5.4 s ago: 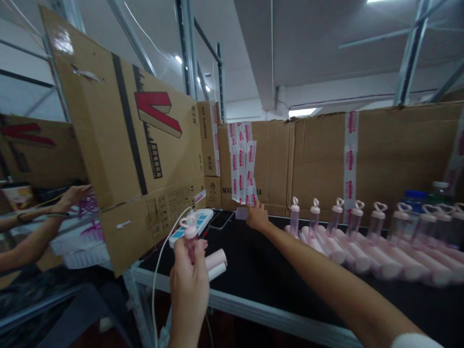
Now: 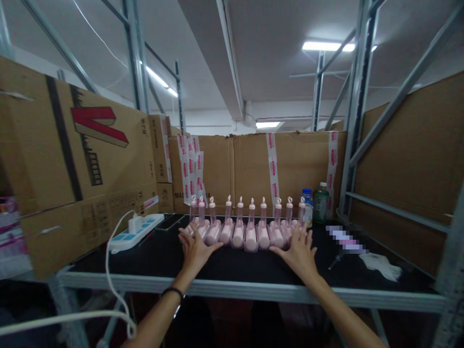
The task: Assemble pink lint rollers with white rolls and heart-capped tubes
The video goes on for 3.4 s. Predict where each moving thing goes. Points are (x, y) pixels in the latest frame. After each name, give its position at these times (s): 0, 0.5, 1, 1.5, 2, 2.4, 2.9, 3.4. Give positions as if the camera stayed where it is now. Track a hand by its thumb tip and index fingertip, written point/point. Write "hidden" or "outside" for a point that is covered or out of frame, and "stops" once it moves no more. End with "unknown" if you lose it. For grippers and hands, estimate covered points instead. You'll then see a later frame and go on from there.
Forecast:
pink lint roller frame with heart-capped handle: (192, 223) (194, 219) (199, 213) (200, 209) (202, 207) stops
white adhesive roll: (188, 232) (191, 228) (196, 221) (197, 216) (199, 215) stops
translucent purple roller cover: (187, 237) (189, 232) (195, 225) (196, 220) (198, 218) hidden hidden hidden
pink lint roller: (202, 225) (203, 221) (207, 214) (208, 210) stops
pink lint roller: (213, 228) (213, 224) (216, 216) stops
pink lint roller: (228, 227) (227, 224) (228, 216) stops
pink lint roller: (239, 230) (237, 230) (236, 227) (236, 227) (236, 227) (236, 227) (235, 221) (236, 216)
pink lint roller: (263, 230) (261, 226) (258, 219) stops
pink lint roller: (277, 230) (273, 226) (269, 219) stops
pink lint roller: (288, 225) (283, 220) (279, 215) (276, 212) (276, 212) (277, 216) stops
pink lint roller: (300, 223) (296, 220) (291, 215) (288, 211) (290, 210) (290, 214) stops
left hand: (220, 242)/(190, 225) (225, 235)/(197, 220) (226, 227)/(201, 213) (226, 222)/(203, 209) (226, 223)/(205, 207) (216, 216)/(203, 210) (216, 222)/(204, 210) (217, 221)/(206, 209)
right hand: (273, 246)/(297, 225) (270, 238)/(292, 221) (267, 230)/(286, 215) (264, 225)/(283, 211) (270, 215)/(278, 209) (233, 264)/(227, 258) (230, 241)/(227, 239) (230, 232)/(224, 227)

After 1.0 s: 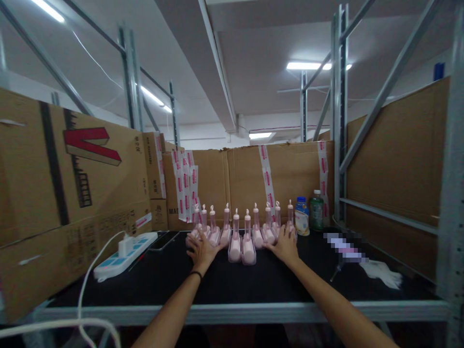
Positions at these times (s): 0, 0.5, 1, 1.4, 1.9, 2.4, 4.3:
pink lint roller frame with heart-capped handle: (196, 229) (197, 225) (198, 222) (199, 223) (199, 222) (200, 221) hidden
white adhesive roll: (193, 238) (194, 233) (196, 231) (197, 231) (197, 229) (198, 227) hidden
translucent purple roller cover: (191, 243) (193, 237) (195, 234) hidden hidden hidden hidden
pink lint roller: (235, 243) (235, 243) (235, 243) (235, 243) (234, 235) (234, 230) (232, 228)
pink lint roller: (248, 244) (248, 244) (248, 244) (248, 244) (248, 244) (251, 238) (244, 228)
left hand: (224, 242)/(198, 229) (224, 236)/(200, 224) (224, 238)/(202, 222) (214, 231)/(200, 225) (214, 237)/(201, 225) (215, 236)/(203, 224) unknown
right hand: (267, 242)/(284, 225) (263, 237)/(281, 221) (268, 227)/(277, 219) (233, 283)/(226, 277) (229, 257)/(226, 255) (229, 247)/(223, 242) (235, 242)/(237, 245)

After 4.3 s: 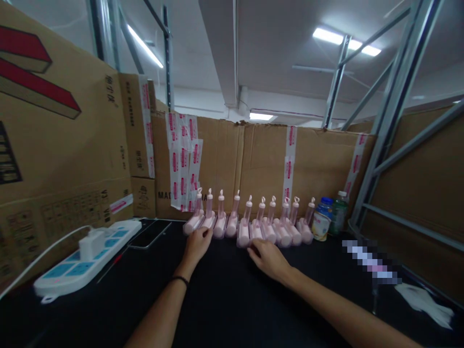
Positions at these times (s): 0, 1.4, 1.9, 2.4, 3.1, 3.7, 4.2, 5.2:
pink lint roller frame with heart-capped handle: hidden (200, 214) (198, 217) (188, 227) (223, 274) (240, 259) (239, 258) (232, 261)
white adhesive roll: hidden (198, 222) (196, 225) (189, 234) (233, 279) (240, 269) (241, 269) (248, 250)
translucent purple roller cover: hidden (201, 228) (198, 232) (194, 241) (249, 291) (255, 282) (256, 285) (218, 283)
pink lint roller: (244, 228) (276, 230) stops
pink lint roller: (269, 225) (280, 224) (285, 228) (299, 234) stops
pink lint roller: (283, 228) (289, 226) (292, 231) (296, 233) stops
right hand: (251, 249)/(253, 253) (266, 239)/(271, 238) (266, 241)/(268, 246) (259, 247)/(260, 254) (249, 272)/(240, 254) (249, 268)/(242, 261) (249, 263)/(244, 257) (252, 269)/(248, 264)

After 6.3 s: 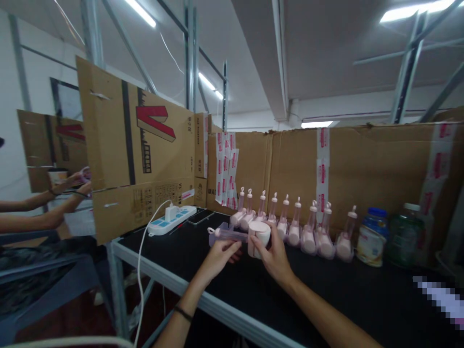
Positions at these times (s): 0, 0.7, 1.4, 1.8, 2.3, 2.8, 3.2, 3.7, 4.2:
pink lint roller frame with heart-capped handle: (244, 238) (252, 243) (243, 232) (265, 228) (266, 244) (268, 246) (266, 246) (262, 249) (265, 250)
white adhesive roll: (262, 242) (261, 245) (250, 219) (263, 216) (260, 235) (260, 234) (262, 233) (258, 234) (263, 234)
left hand: (242, 245)/(243, 253) (259, 250)/(257, 239) (244, 238)/(242, 226) (260, 235)/(257, 222) (272, 243)/(264, 227) (271, 241)/(260, 227) (272, 240)/(261, 224) (271, 242)/(259, 226) (275, 245)/(264, 223)
right hand: (255, 238)/(259, 226) (263, 239)/(257, 230) (262, 233)/(261, 215) (278, 218)/(272, 205) (266, 228)/(261, 228) (266, 227)/(260, 229) (270, 226)/(266, 230) (264, 227)/(264, 236) (269, 225)/(268, 233)

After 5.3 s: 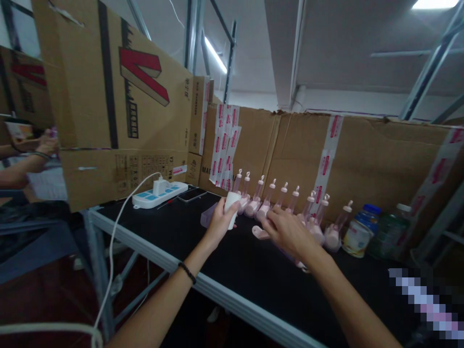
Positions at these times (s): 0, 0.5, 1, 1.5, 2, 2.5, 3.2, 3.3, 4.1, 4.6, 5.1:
pink lint roller frame with heart-capped handle: (276, 242) (268, 250) (268, 250) (268, 250) (268, 250) (268, 250) (268, 250) (268, 250) (268, 250) (268, 250) (275, 210)
white adhesive roll: (231, 209) (238, 232) (238, 235) (237, 238) (236, 244) (222, 216) (228, 213) (228, 213) (222, 209) (231, 224) (231, 221)
small pink end cap: hidden (251, 225) (252, 229) (252, 231) (251, 238) (246, 229) (236, 232) (236, 232) (238, 227) (245, 216) (245, 216)
left hand: (241, 203)/(237, 204) (249, 232)/(248, 229) (249, 235)/(248, 239) (249, 237)/(248, 242) (248, 243)/(241, 250) (222, 205)/(230, 210) (228, 208)/(229, 205) (228, 208)/(229, 205) (224, 203)/(224, 202) (241, 225)/(234, 216) (231, 219)/(233, 223)
right hand: (261, 221)/(267, 229) (253, 225)/(245, 217) (252, 229)/(245, 225) (252, 234)/(245, 229) (252, 241)/(242, 229) (249, 221)/(245, 228) (245, 225)/(237, 231) (246, 225)/(238, 231) (245, 226)/(242, 230) (268, 236)/(271, 234) (269, 215)/(263, 219)

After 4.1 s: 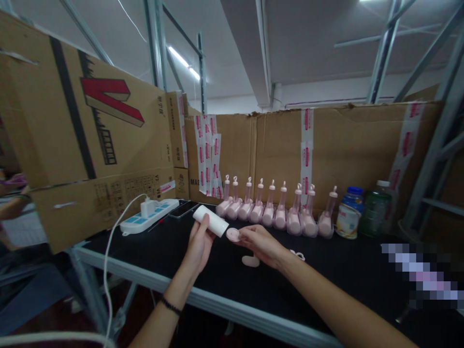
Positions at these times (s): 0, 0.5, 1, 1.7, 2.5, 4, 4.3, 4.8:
pink lint roller frame with heart-capped handle: (260, 257) (260, 257) (260, 212) (235, 226) (233, 233) (238, 259) stops
white adhesive roll: (211, 221) (224, 233) stops
small pink end cap: (233, 235) (239, 222) stops
screwdriver: (410, 306) (410, 306) (410, 306) (410, 306) (410, 306) (292, 280) (277, 277) (278, 288)
left hand: (211, 215)/(212, 213) (233, 233)/(226, 225) (220, 229)/(224, 233) (238, 232)/(240, 229) (241, 237)/(242, 239) (244, 266)/(248, 264) (245, 266)/(248, 258) (245, 266)/(247, 259)
right hand: (236, 234)/(233, 238) (262, 238)/(265, 236) (257, 219)/(253, 223) (265, 203)/(257, 202) (241, 232)/(233, 227) (284, 286)/(290, 281) (269, 283)/(276, 282) (272, 297)/(269, 293)

